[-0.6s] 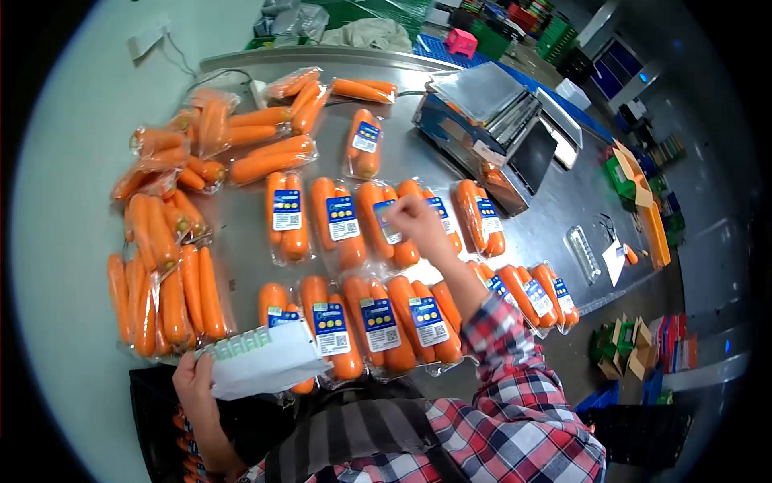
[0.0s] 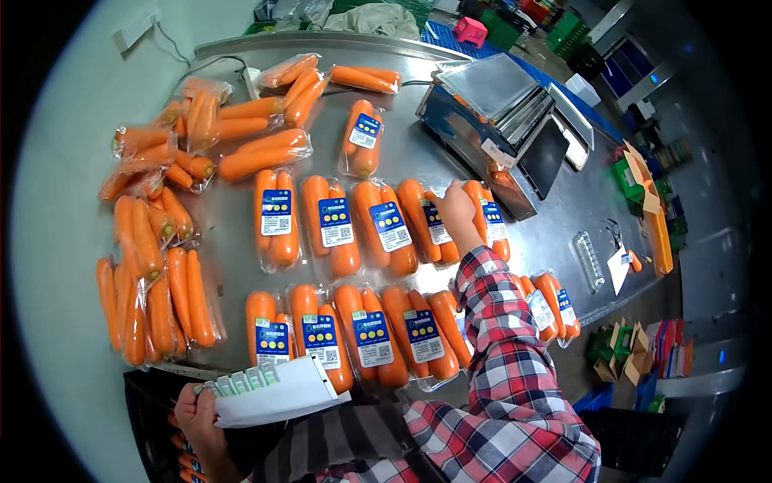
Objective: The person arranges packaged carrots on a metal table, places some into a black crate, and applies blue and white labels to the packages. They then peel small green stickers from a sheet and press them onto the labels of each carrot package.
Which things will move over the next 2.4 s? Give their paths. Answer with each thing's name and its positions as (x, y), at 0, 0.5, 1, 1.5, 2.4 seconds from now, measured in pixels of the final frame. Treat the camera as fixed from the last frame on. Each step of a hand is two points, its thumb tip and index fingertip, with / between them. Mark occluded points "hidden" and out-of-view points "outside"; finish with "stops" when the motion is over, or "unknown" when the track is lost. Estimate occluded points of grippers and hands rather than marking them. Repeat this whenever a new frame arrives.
white sheet of green stickers: (273, 392) (281, 397) (280, 378) (263, 370) (254, 403)
small green sticker: hidden hidden (283, 356) (287, 243) (269, 186)
left hand: (206, 390)/(214, 396) (216, 399)/(221, 401) (233, 376)/(236, 378) (214, 371)/(218, 373) (203, 416)/(207, 417)
right hand: (424, 203)/(441, 199) (379, 203)/(386, 192) (300, 352)/(286, 334) (297, 254)/(301, 254) (271, 178)/(282, 177)

